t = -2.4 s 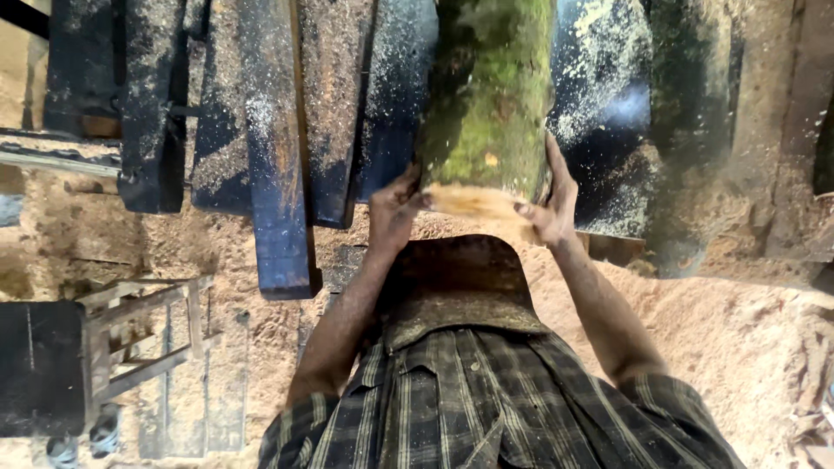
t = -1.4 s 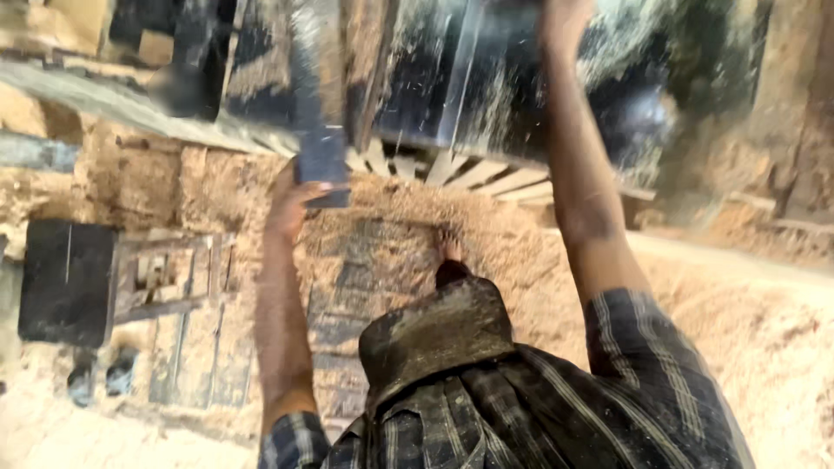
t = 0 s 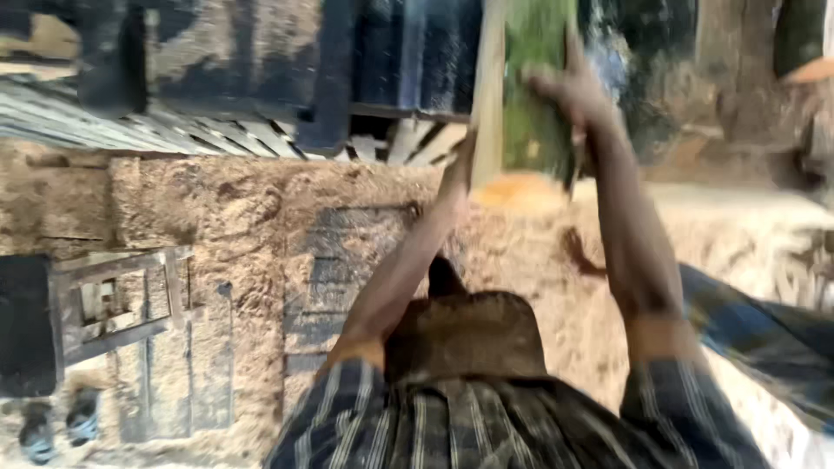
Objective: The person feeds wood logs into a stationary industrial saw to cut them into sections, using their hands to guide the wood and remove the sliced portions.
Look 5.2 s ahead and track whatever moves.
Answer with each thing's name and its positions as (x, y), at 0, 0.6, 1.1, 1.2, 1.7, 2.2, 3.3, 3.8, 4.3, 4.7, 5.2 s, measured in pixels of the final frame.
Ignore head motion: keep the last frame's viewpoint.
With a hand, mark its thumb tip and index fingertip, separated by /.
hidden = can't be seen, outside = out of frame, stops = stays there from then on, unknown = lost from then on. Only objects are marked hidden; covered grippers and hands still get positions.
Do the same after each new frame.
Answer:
thick green mossy log: (528, 98) (428, 202) (446, 209) (448, 205) (432, 101) (421, 82) outside hidden hidden hidden hidden
long dark blue saw fence bar: (328, 72) (328, 72) (328, 72) (328, 72) (328, 72) (328, 72) (328, 72) (358, 65) (386, 58) (465, 154) (394, 10)
left hand: (472, 131)/(492, 143) (357, 293)/(395, 289) (370, 313)/(403, 303) (371, 319)/(392, 293) (377, 267)/(376, 199) (340, 187)/(336, 131) outside unknown
right hand: (526, 84)/(560, 28) (423, 295)/(455, 220) (452, 314)/(481, 237) (465, 307)/(494, 230) (475, 274)/(485, 173) (487, 172)/(479, 148) (518, 5)/outside (427, 142)/(421, 132) (378, 117)/(388, 95) (433, 253)/(449, 209) (488, 1)/outside

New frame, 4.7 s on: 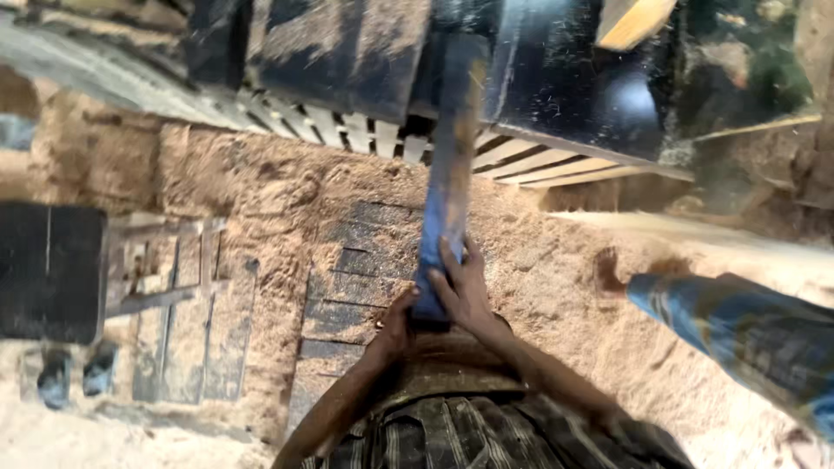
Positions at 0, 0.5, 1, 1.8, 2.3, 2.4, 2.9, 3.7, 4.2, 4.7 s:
long dark blue saw fence bar: (450, 176) (366, 49) stops
bark-covered wood slab: (636, 23) (636, 23) (573, 131) (474, 188) (439, 169) (435, 164) (432, 64) hidden hidden hidden
bark-covered wood slab with knots: hidden hidden hidden hidden hidden hidden hidden (466, 168) (440, 154) (450, 75)
left hand: (420, 287)/(432, 274) (452, 208)/(438, 194) (496, 149)/(492, 103) (479, 200)/(462, 180) (415, 295)/(394, 261) (406, 302)/(388, 273) (416, 130)/(400, 117) (441, 320)/(413, 265) (425, 287)/(393, 242) (437, 175)/(417, 145)
right hand: (428, 265)/(447, 225) (490, 42)/(566, 16) (588, 226)/(592, 211) (475, 274)/(512, 245) (437, 231)/(474, 205) (430, 253)/(470, 214) (580, 125)/(655, 81) (462, 280)/(505, 236) (436, 270)/(476, 205) (459, 122)/(483, 94)

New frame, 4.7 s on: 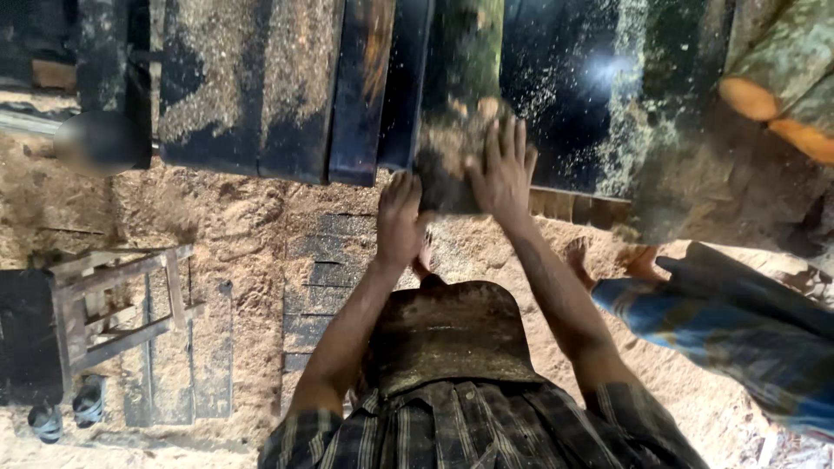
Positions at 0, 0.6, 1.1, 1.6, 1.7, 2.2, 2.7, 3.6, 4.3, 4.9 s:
bark-covered wood slab with knots: (460, 104) (493, 73) hidden hidden hidden hidden hidden (550, 102) (445, 154) (442, 31)
dark speckled wood slab: hidden hidden (521, 213) (471, 248) (476, 243) (461, 208) (465, 149) (436, 40) hidden hidden
left hand: (440, 214)/(419, 179) (445, 204)/(421, 155) (466, 292)/(461, 228) (389, 380)/(388, 318) (393, 382)/(393, 325) (413, 368)/(402, 312) (424, 300)/(409, 262) (479, 191)/(462, 126) (409, 307)/(390, 270) (415, 124)/(402, 82)
right hand: (467, 157)/(496, 122) (654, 167)/(711, 168) (471, 261)/(476, 246) (436, 325)/(479, 287) (436, 333)/(482, 291) (443, 304)/(484, 258) (471, 211)/(482, 187) (529, 80)/(589, 41) (427, 246)/(474, 189) (537, 80)/(594, 44)

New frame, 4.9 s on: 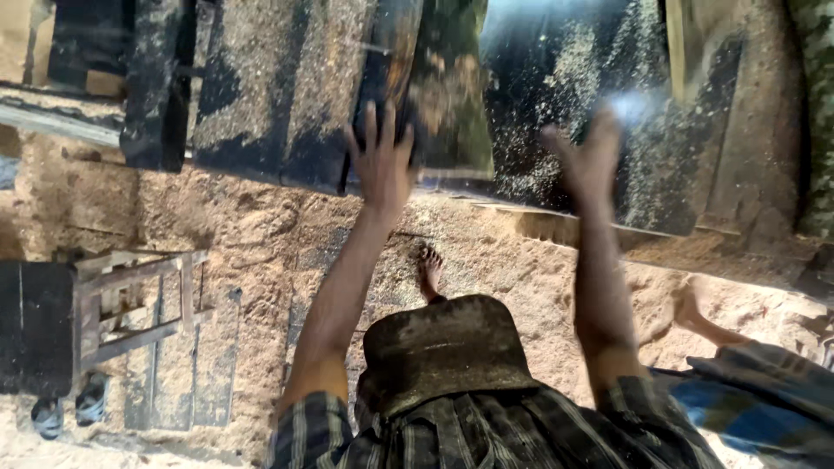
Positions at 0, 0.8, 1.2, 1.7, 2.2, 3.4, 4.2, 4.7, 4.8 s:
dark speckled wood slab: hidden (541, 205) (421, 268) (363, 122) (454, 140) (454, 140) hidden hidden hidden
slim log with orange knot: hidden hidden hidden hidden hidden (756, 283) (601, 249) (524, 263) (507, 268)
left hand: (422, 173)/(410, 133) (486, 328)/(474, 267) (405, 391)/(385, 352) (393, 185)/(344, 141) (179, 102)/(181, 90) (505, 244)/(501, 193) (543, 290)/(544, 242) (516, 348)/(485, 277) (492, 366)/(469, 292)
right hand: (547, 136)/(606, 101) (496, 233)/(562, 187) (410, 372)/(449, 279) (444, 126)/(487, 78) (489, 190)/(542, 172) outside (545, 332)/(573, 308) (535, 324)/(508, 281) (501, 345)/(521, 293)

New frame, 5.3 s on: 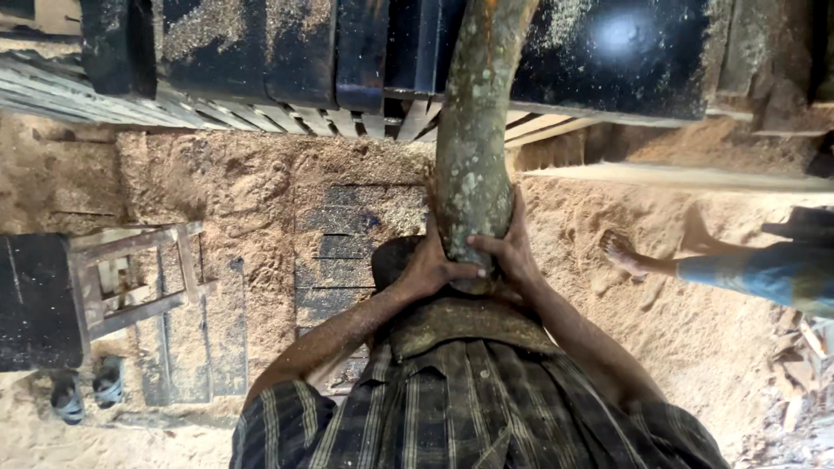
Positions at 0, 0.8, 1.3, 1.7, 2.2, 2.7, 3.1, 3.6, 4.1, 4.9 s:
slim log with orange knot: (477, 143) (478, 46) outside (485, 10) outside outside outside outside (518, 135) (491, 87)
left hand: (482, 277)/(432, 200) (490, 176)/(455, 110) (495, 60)/(473, 4) (462, 81)/(443, 66) (458, 39)/(447, 29) (449, 64)/(423, 46) (438, 62)/(410, 46) (460, 99)/(408, 62) (483, 285)/(464, 229) (463, 221)/(449, 179)
right hand: (471, 242)/(517, 187) (469, 150)/(528, 85) (482, 38)/outside (492, 47)/(531, 22) (494, 1)/outside outside outside outside (484, 261)/(539, 197) (462, 195)/(522, 137)

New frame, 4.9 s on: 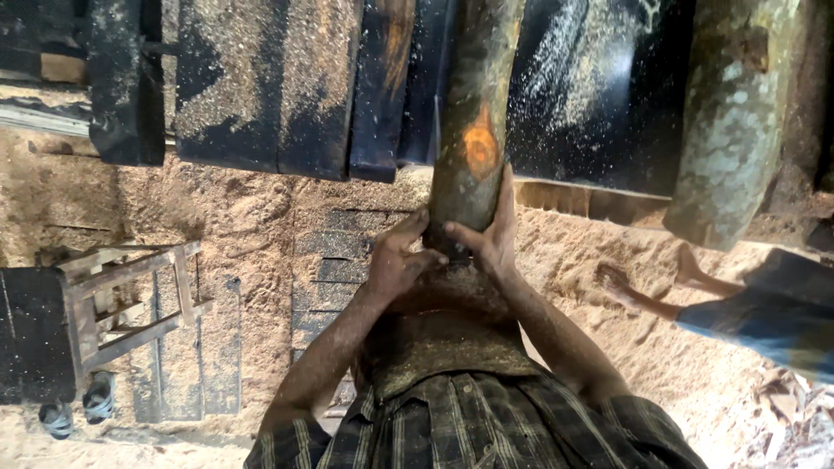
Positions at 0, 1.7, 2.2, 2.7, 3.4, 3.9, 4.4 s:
slim log with orange knot: (476, 124) outside (497, 141) (443, 110) (449, 45) (424, 10) hidden
log with white lichen patches: (732, 124) (732, 124) (732, 124) (732, 124) (732, 124) (732, 124) (556, 143)
left hand: (444, 255)/(432, 209) (475, 249)/(470, 216) (495, 270)/(463, 202) (421, 215)/(399, 180) (418, 109)/(412, 81) (400, 4)/outside (537, 210)/(527, 188)

